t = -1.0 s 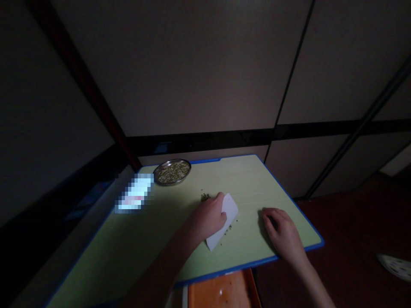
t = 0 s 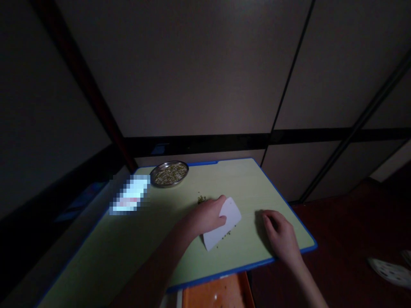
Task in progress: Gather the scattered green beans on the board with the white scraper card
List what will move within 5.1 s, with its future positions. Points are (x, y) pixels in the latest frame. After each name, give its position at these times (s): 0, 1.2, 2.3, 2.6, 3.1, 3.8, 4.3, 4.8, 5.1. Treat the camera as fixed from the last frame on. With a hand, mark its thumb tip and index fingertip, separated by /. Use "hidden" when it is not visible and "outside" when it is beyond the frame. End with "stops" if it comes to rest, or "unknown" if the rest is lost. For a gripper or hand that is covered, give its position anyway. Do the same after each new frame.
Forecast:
white scraper card: (222, 223) (200, 225) (264, 229) (256, 231) (238, 238) (230, 243) (226, 247) (223, 251) (221, 252)
left hand: (224, 218)/(225, 210) (199, 206)/(202, 213) (161, 207)/(159, 216) (159, 212)/(159, 219) stops
right hand: (266, 218)/(262, 216) (241, 218)/(238, 209) (270, 228)/(263, 224) (259, 230)/(255, 227) (239, 237)/(239, 234) (228, 243)/(227, 239) (223, 248)/(222, 241) (219, 251)/(218, 245) (217, 252)/(217, 247)

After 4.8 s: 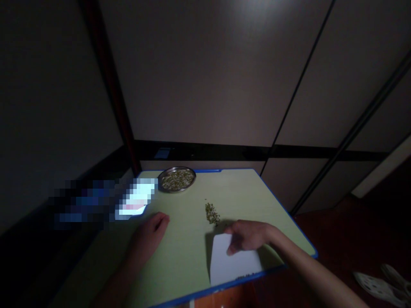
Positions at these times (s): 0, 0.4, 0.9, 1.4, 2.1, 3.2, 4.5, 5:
white scraper card: (234, 258) (233, 259) (252, 221) (253, 217) (255, 213) (246, 219) (228, 221) (241, 213)
left hand: (170, 219)/(167, 227) (169, 218)/(167, 225) (167, 217)/(165, 222) (166, 219)/(161, 222) (161, 220)/(155, 222) stops
right hand: (231, 257)/(229, 253) (231, 259)/(228, 254) (251, 216)/(251, 213) unknown

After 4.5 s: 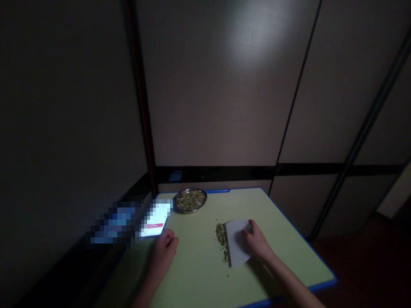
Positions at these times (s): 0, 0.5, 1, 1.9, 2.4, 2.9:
white scraper card: (240, 242) (252, 233) (239, 234) (227, 219) (221, 211) (216, 221)
right hand: (244, 232)/(245, 222) (256, 226)/(255, 217) (244, 225)/(244, 216) unknown

